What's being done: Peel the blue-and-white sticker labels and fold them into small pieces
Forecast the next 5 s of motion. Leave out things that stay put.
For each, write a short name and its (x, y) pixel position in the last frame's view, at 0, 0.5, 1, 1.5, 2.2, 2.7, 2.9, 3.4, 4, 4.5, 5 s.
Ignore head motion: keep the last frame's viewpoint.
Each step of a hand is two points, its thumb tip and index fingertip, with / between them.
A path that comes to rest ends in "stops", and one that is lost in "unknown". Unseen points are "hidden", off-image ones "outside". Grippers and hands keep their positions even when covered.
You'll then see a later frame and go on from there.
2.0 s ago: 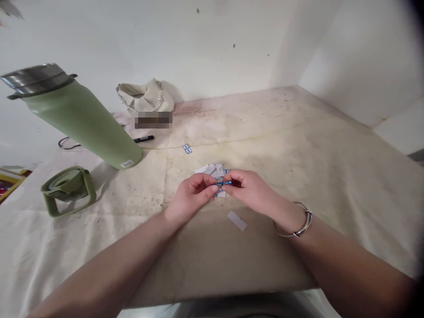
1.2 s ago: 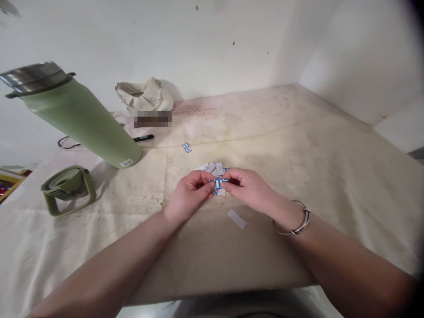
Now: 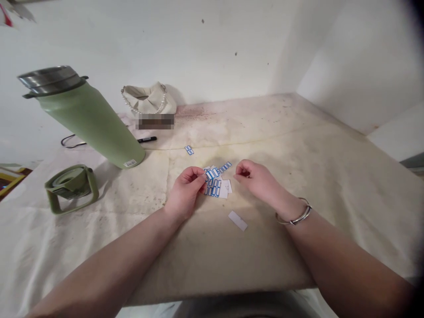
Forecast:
stack of blue-and-white labels: (211, 174) (211, 171) (212, 173) (212, 192) (219, 199) (220, 198) (222, 199) (223, 190) (221, 188) (221, 187) (223, 191)
white-backed label strip: (224, 188) (224, 188) (224, 178) (217, 179) (223, 186) (224, 187) (224, 194) hidden hidden hidden hidden
left hand: (208, 175)/(204, 176) (207, 174)/(203, 175) (209, 175)/(204, 176) (225, 194)/(219, 190) (223, 192)/(223, 194) (223, 191)/(222, 197) (224, 195)/(221, 195) (219, 187)/(218, 188) (220, 187)/(219, 185) (217, 184)/(215, 184) (218, 187)/(218, 187)
right hand: (237, 175)/(237, 177) (226, 190)/(224, 179) (232, 177)/(231, 179) (224, 193)/(224, 199) (231, 202)/(231, 208) (232, 201)/(232, 205) (228, 203)/(226, 198) (225, 195)/(228, 199) (226, 191)/(229, 197) (221, 198)/(219, 186) (223, 179)/(224, 192)

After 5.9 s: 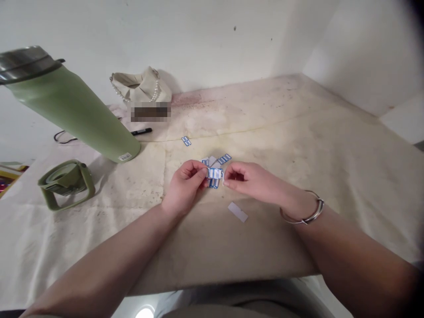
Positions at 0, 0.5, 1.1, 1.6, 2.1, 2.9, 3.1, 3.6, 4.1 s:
stack of blue-and-white labels: (214, 173) (207, 166) (221, 180) (215, 180) (215, 179) (219, 175) (220, 176) (217, 177) (218, 184)
white-backed label strip: (238, 212) (239, 217) (231, 179) (220, 181) (219, 180) hidden hidden hidden hidden
left hand: (208, 170)/(207, 172) (201, 165)/(199, 166) (217, 178)/(213, 179) (216, 177)/(212, 176) (211, 171)/(213, 177) (215, 177)/(214, 175) (215, 177)/(215, 175) (214, 178)/(214, 178) (210, 187)/(215, 189)
right hand: (225, 185)/(227, 185) (239, 204)/(238, 207) (234, 178)/(230, 181) (228, 180)/(220, 182) (228, 179)/(220, 182) (220, 182)/(222, 186) (221, 182)/(222, 185) (218, 181)/(220, 187) (220, 185)/(218, 191)

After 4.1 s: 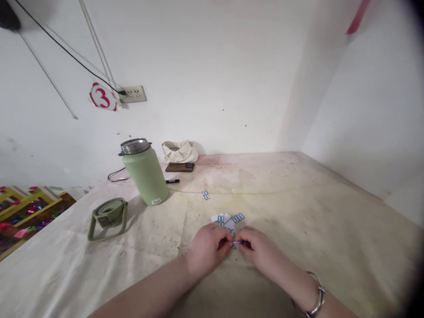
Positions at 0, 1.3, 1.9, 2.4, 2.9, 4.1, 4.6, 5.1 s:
stack of blue-and-white labels: (235, 242) (234, 246) (241, 249) (243, 248) (244, 248) (247, 249) (247, 188) (237, 189)
left hand: (228, 244)/(232, 246) (227, 247)/(231, 249) (228, 252)/(228, 252) (239, 263)/(239, 261) (240, 264)/(241, 264) (238, 247)/(245, 242) (244, 189)/(245, 189) (237, 190)/(234, 193)
right hand: (238, 244)/(235, 250) (237, 247)/(235, 248) (248, 243)/(248, 242) (241, 253)/(246, 261) (241, 253)/(247, 258) (252, 246)/(252, 253) (242, 191)/(240, 200) (250, 179)/(244, 193)

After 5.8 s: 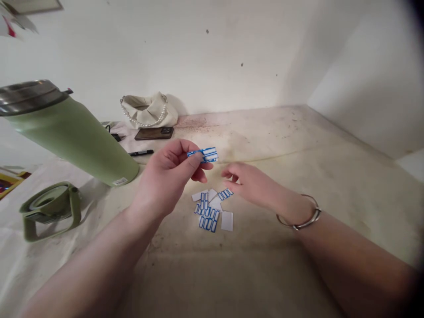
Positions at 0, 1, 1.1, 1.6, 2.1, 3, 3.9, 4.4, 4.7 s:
stack of blue-and-white labels: (206, 155) (216, 169) (218, 169) (221, 167) (222, 169) (203, 150) (204, 153) (221, 169) (222, 169)
blue-and-white label strip: (225, 194) (226, 173) (227, 171) (228, 164) (229, 165) hidden hidden hidden hidden
blue-and-white label strip: hidden hidden hidden hidden hidden hidden (222, 189) (228, 169) (230, 167)
left hand: (203, 154)/(200, 157) (225, 171)/(219, 172) (225, 171)/(219, 172) (226, 172)/(220, 171) (224, 169)/(220, 170) (199, 152)/(198, 151) (202, 153)/(201, 153) (225, 170)/(222, 172) (227, 172)/(223, 172)
right hand: (225, 182)/(224, 179) (221, 176)/(227, 178) (222, 174)/(228, 173) (226, 169)/(231, 155) (227, 168)/(233, 171) (207, 205)/(205, 201) (224, 185)/(221, 191) (223, 178)/(233, 181) (225, 173)/(239, 176)

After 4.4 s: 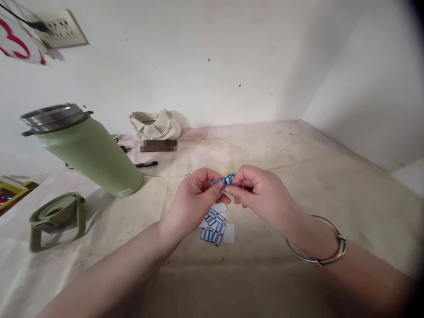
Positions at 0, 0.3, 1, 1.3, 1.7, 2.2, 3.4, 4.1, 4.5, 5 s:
stack of blue-and-white labels: (223, 181) (224, 181) (223, 178) (206, 162) (208, 165) (211, 167) (228, 188) (217, 171) stops
blue-and-white label strip: hidden hidden hidden hidden (222, 213) (227, 193) (234, 188) hidden hidden hidden
left hand: (227, 182)/(224, 184) (229, 184)/(225, 184) (223, 179)/(222, 180) (205, 163)/(203, 162) (207, 165)/(206, 165) (210, 168)/(209, 169) (232, 190)/(230, 193) (216, 172)/(214, 176) stops
right hand: (225, 189)/(234, 192) (227, 185)/(240, 188) (230, 179)/(238, 184) (218, 212)/(216, 204) (218, 219)/(220, 216) (228, 198)/(234, 205) (230, 195)/(233, 191) (230, 185)/(226, 177) (223, 214)/(223, 211) (229, 199)/(224, 205)

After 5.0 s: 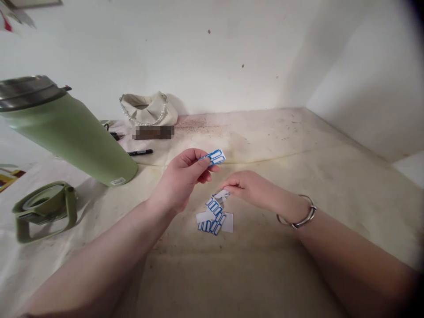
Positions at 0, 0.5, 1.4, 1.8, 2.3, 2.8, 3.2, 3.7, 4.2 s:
stack of blue-and-white labels: (215, 158) (215, 159) (222, 178) (225, 176) (213, 157) (214, 158) (218, 162) (224, 169) (224, 170)
white-backed label strip: (222, 194) (238, 168) (232, 177) (233, 176) hidden hidden hidden hidden hidden
blue-and-white label strip: (215, 207) (215, 207) (215, 207) (215, 207) (215, 207) (221, 194) (222, 176) (232, 166) (230, 167)
left hand: (213, 159)/(210, 163) (213, 159)/(210, 164) (231, 178)/(229, 178) (224, 165)/(228, 176) (211, 158)/(210, 160) (212, 159)/(211, 161) (216, 163)/(216, 166) (226, 172)/(225, 174) (224, 168)/(223, 172)
right hand: (227, 188)/(222, 195) (242, 165)/(233, 161) (239, 176)/(228, 180) (239, 174)/(228, 177) (219, 204)/(217, 197) (221, 200)/(226, 201) (226, 182)/(223, 183) (227, 175)/(232, 165) (225, 185)/(221, 163)

